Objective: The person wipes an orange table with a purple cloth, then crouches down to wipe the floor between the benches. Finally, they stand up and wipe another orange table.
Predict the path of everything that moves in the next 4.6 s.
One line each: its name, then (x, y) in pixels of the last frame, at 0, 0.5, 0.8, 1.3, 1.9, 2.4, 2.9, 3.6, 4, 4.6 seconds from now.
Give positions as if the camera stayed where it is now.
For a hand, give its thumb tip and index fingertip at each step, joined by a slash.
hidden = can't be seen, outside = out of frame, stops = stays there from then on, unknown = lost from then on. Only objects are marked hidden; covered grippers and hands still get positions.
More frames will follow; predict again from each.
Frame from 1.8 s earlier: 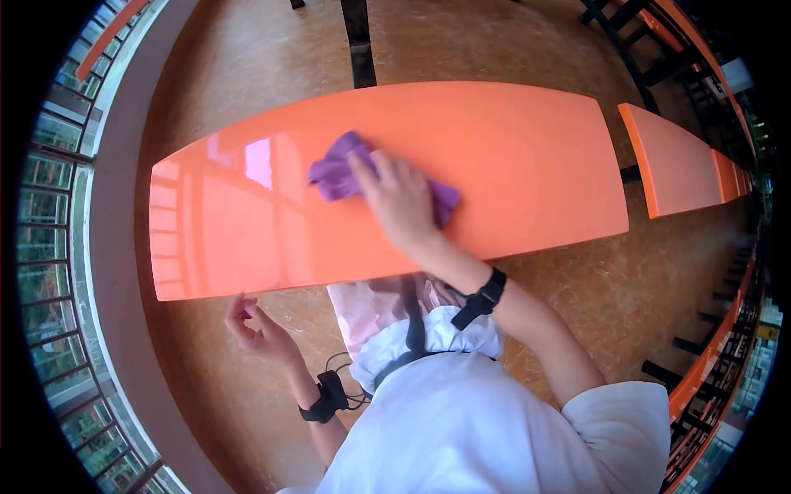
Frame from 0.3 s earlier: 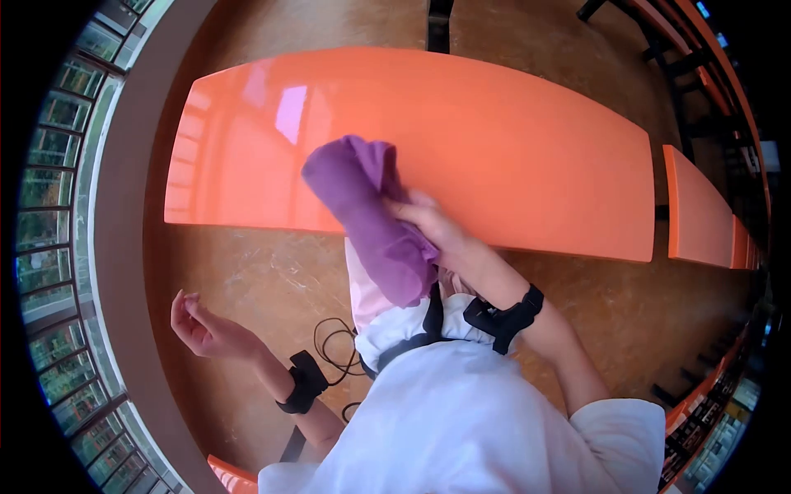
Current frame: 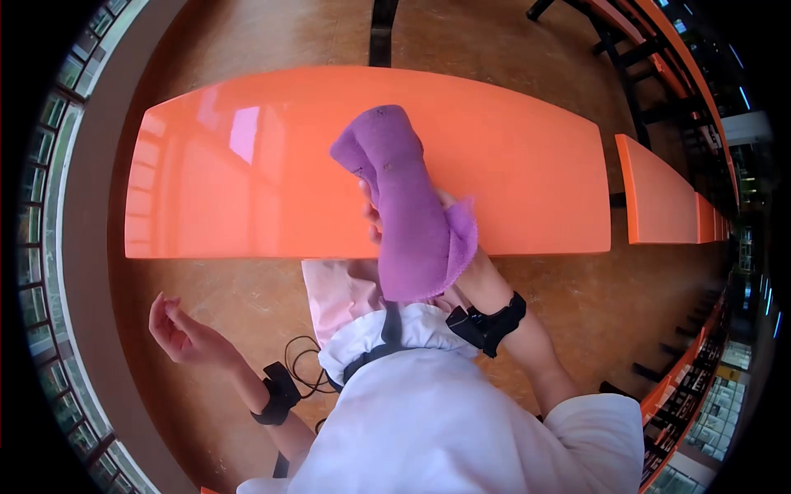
purple cloth: (405, 204) (440, 182) (441, 177) (450, 169) (433, 187) (432, 201) (432, 180) (433, 179) (443, 187) (462, 148)
left hand: (168, 305)/(160, 294) (178, 273)/(174, 262) (181, 270)/(176, 258) (187, 266)/(184, 256) (194, 264)/(191, 252) (202, 256)/(199, 244) (202, 261)/(200, 247) (206, 256)/(204, 245) (206, 255)/(205, 244) (207, 265)/(204, 254)
right hand: (417, 177)/(374, 177) (443, 176)/(435, 150) (454, 164)/(483, 123) (461, 181)/(467, 138) (449, 180)/(459, 143) (434, 215)/(460, 162) (455, 194)/(451, 147) (436, 168)/(453, 145) (424, 200)/(422, 182) (471, 122)/(479, 101)

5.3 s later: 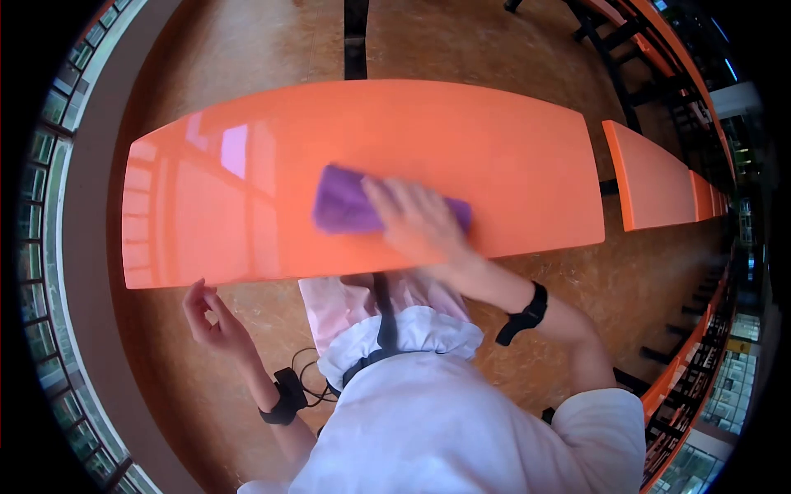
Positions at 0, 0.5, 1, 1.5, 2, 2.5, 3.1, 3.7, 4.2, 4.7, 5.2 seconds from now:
purple cloth: (383, 204) (581, 166) (443, 185) (612, 227) (589, 200) (607, 187) (586, 116) (573, 180) (348, 246) (608, 250) (528, 224)
left hand: (204, 291)/(201, 279) (214, 278)/(212, 267) (208, 275)/(203, 264) (211, 263)/(206, 250) (218, 250)/(216, 236) (208, 255)/(205, 244) (220, 248)/(213, 236) (213, 259)/(208, 246) (187, 295)/(182, 282) (191, 283)/(187, 272) (196, 289)/(193, 280)
right hand: (396, 220)/(375, 178) (577, 170)/(596, 153) (447, 197)/(442, 154) (619, 213)/(623, 209) (584, 211)/(603, 187) (609, 206)/(626, 181) (590, 123)/(601, 109) (576, 179)/(590, 168) (339, 274)/(323, 232) (616, 238)/(625, 236) (528, 231)/(549, 211)

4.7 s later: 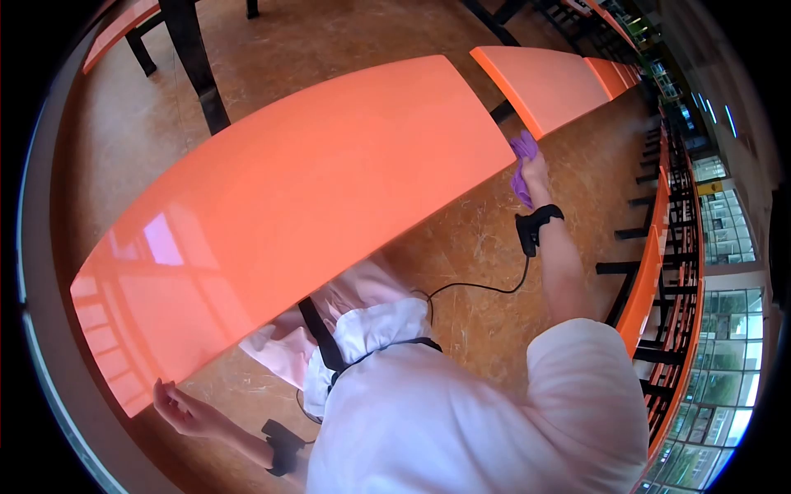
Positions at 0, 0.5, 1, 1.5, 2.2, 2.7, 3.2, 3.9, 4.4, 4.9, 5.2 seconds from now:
purple cloth: (522, 167) (416, 185) (208, 346) (178, 187) (146, 190) (222, 382) (153, 201) (257, 386) (458, 257) (481, 300) (484, 291)
left hand: (164, 386)/(157, 378) (169, 389)/(163, 382) (174, 444)/(165, 439) (195, 454)/(188, 449) (206, 472)/(200, 469) (211, 467)/(205, 464) (217, 472)/(214, 469) (225, 482)/(218, 479) (205, 405)/(202, 398) (250, 361)/(254, 355) (276, 324)/(282, 319)
right hand: (524, 152)/(533, 145) (418, 192)/(431, 163) (216, 351)/(193, 322) (165, 192)/(159, 165) (129, 191)/(130, 168) (226, 392)/(200, 403) (140, 204)/(134, 177) (257, 383)/(229, 382) (465, 243)/(449, 243) (491, 287)/(480, 281) (482, 301)/(471, 300)

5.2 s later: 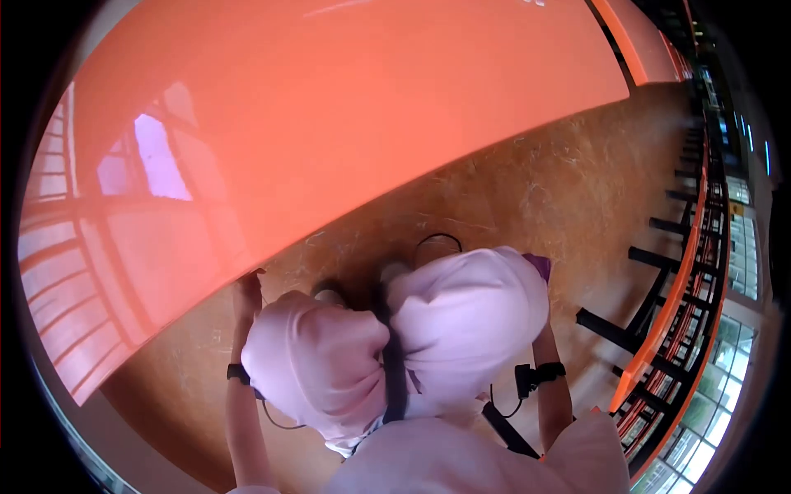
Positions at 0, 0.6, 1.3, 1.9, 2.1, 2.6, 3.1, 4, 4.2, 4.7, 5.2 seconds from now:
purple cloth: (538, 266) (448, 210) (450, 220) (450, 220) (450, 220) (450, 220) (450, 220) (449, 221) (451, 221) (431, 185) (391, 200)
left hand: (251, 278)/(259, 273) (346, 273)/(352, 269) (351, 287)/(355, 284) (355, 276)/(359, 273) (351, 263)/(357, 259) (343, 210)/(343, 204) (350, 118)/(355, 111) (440, 230)/(465, 228) (443, 224)/(466, 230) (420, 190)/(437, 168) (367, 108)/(363, 101)
right hand: (536, 281)/(519, 275) (450, 211)/(469, 194) (457, 313)/(457, 309) (481, 311)/(481, 305) (478, 294)/(477, 289) (484, 295)/(483, 290) (503, 328)/(511, 323) (452, 293)/(453, 286) stops

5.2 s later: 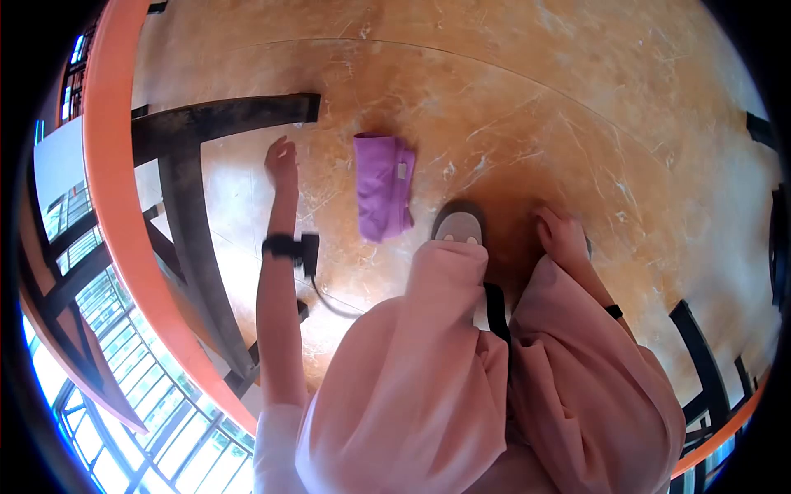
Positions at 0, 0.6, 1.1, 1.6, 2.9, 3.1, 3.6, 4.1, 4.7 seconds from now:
purple cloth: (383, 186) (383, 186) (383, 186) (389, 173) (322, 191) (299, 203) (422, 134) (385, 152) (534, 143)
left hand: (293, 140)/(290, 136) (312, 130)/(308, 125) (94, 268)/(82, 266) (379, 172)/(332, 145) (318, 192)/(293, 192) (289, 187)/(265, 209) (419, 150)/(406, 120) (379, 172)/(365, 151) (529, 163)/(516, 135)

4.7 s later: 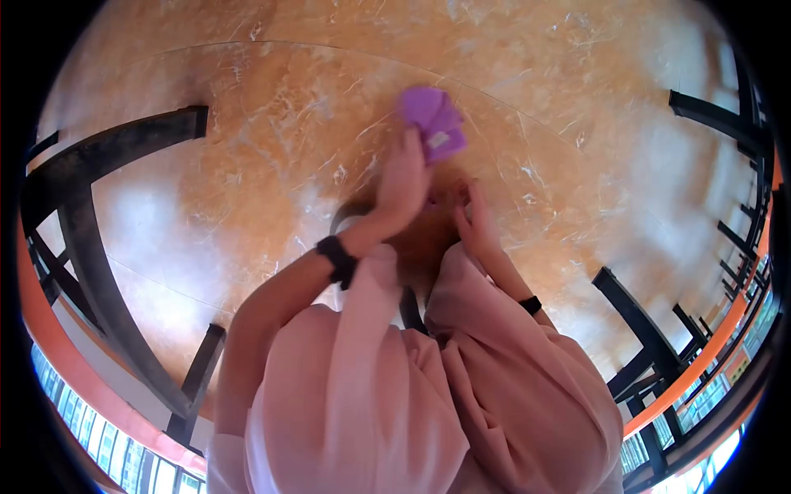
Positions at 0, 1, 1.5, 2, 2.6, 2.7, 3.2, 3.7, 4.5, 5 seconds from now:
purple cloth: (430, 133) (363, 137) (376, 158) (507, 67) (578, 186) (537, 148) (524, 185) (563, 289) (571, 293) (451, 135)
left hand: (423, 157)/(409, 129) (362, 224)/(366, 223) (386, 245)/(390, 239) (383, 244)/(390, 237) stops
right hand: (452, 201)/(454, 177) (367, 153)/(358, 125) (370, 163)/(364, 140) (512, 83)/(521, 70) (573, 195)/(589, 188) (536, 172)/(550, 158) (529, 212)/(547, 193) (557, 291)/(573, 294) (565, 288)/(582, 291) (466, 146)/(464, 122)

